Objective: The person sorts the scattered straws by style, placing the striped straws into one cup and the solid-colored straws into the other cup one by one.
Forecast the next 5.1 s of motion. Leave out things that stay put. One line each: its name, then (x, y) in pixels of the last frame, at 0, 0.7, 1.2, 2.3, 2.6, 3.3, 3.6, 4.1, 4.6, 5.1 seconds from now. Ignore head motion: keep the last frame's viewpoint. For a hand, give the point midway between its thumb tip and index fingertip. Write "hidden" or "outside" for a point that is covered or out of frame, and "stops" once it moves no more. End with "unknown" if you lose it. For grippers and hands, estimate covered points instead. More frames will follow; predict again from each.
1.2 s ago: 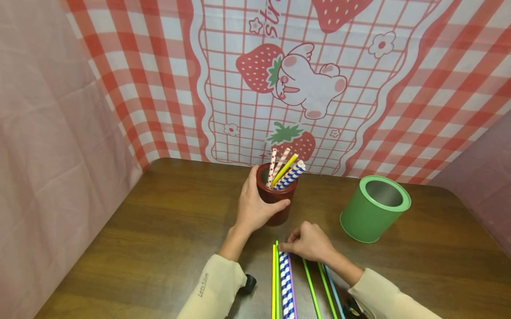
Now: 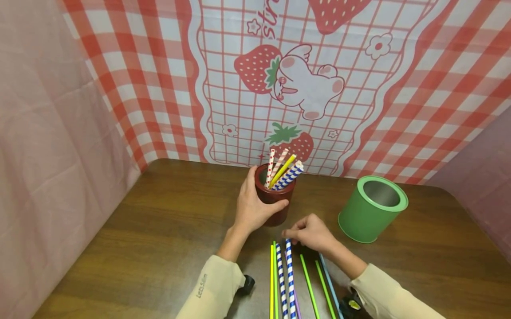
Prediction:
blue and white striped straw: (291, 279) (294, 262) (294, 234) (283, 174) (282, 163) (282, 150) (281, 151) (280, 155) (277, 166) (274, 168)
right hand: (291, 237) (302, 205) (306, 180) (303, 124) (302, 118) (304, 109) (303, 112) (300, 122) (287, 144) (285, 148)

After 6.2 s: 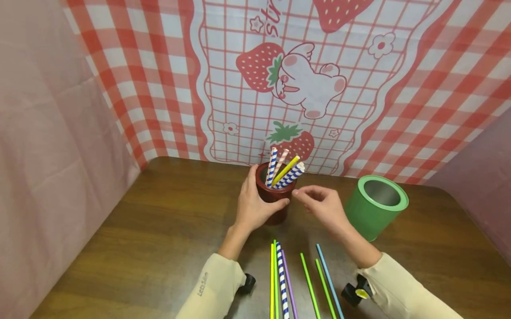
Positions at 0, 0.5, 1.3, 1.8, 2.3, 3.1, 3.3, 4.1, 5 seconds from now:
blue and white striped straw: (282, 281) (282, 281) (282, 285) (283, 285) (284, 285) (293, 271) (294, 266) (293, 196) (294, 150)
right hand: (299, 193) (285, 237) (283, 247) (285, 247) (285, 247) (298, 220) (300, 208) (313, 145) (323, 112)

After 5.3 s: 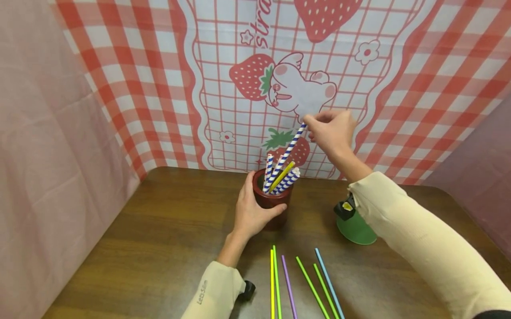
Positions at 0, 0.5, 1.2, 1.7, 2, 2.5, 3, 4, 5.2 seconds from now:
blue and white striped straw: (286, 157) (281, 164) (277, 172) (275, 172) (275, 175) (274, 176) (274, 176) hidden hidden
light blue straw: (330, 284) (330, 284) (330, 284) (330, 284) (330, 284) (330, 284) (330, 284) (334, 288) (340, 286)
right hand: (312, 120) (301, 134) (291, 152) (288, 157) (292, 154) (319, 155) (331, 212) (327, 261) (334, 262)

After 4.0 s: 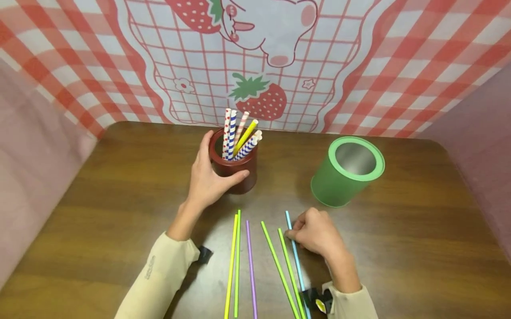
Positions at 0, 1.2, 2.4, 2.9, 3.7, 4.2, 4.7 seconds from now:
light blue straw: (298, 263) (306, 259) (304, 259) (306, 252) (308, 258) (309, 265) (305, 268)
right hand: (295, 234) (304, 235) (303, 234) (310, 227) (310, 230) (308, 235) (308, 230)

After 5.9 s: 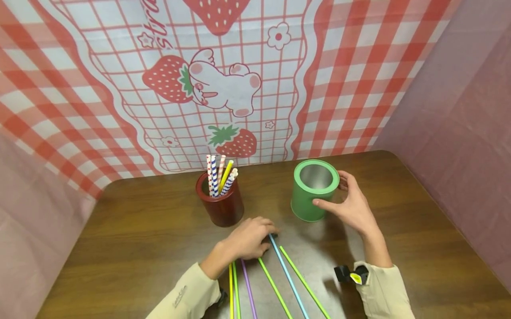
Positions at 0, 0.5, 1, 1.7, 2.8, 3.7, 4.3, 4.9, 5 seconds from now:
light blue straw: (289, 276) (289, 275) (296, 276) (300, 252) (292, 273) (293, 274) (297, 278) (279, 260) (279, 239)
left hand: (279, 238) (278, 240) (275, 240) (269, 225) (275, 241) (275, 232) (277, 241) (276, 212) (276, 196)
right hand: (329, 186) (321, 181) (321, 182) (321, 182) (321, 182) (321, 182) stops

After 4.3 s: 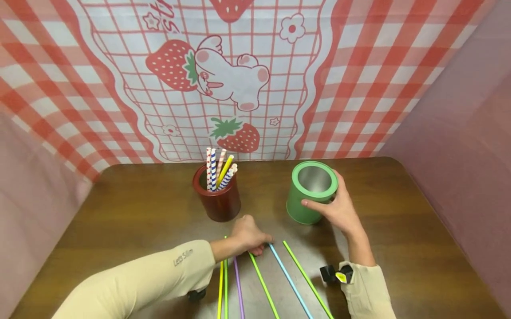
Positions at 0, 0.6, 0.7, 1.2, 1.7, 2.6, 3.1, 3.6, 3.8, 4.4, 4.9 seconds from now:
light blue straw: (291, 280) (274, 261) (276, 240) (290, 151) (298, 174) (297, 179) stops
green straw: (308, 280) (308, 280) (308, 280) (308, 280) (308, 280) (308, 280) (302, 290) (274, 296) (263, 299) (285, 268) (298, 207)
left hand: (273, 241) (274, 212) (275, 195) (275, 124) (297, 160) (290, 239) (290, 245) (289, 247) (289, 246) (289, 195) (277, 144)

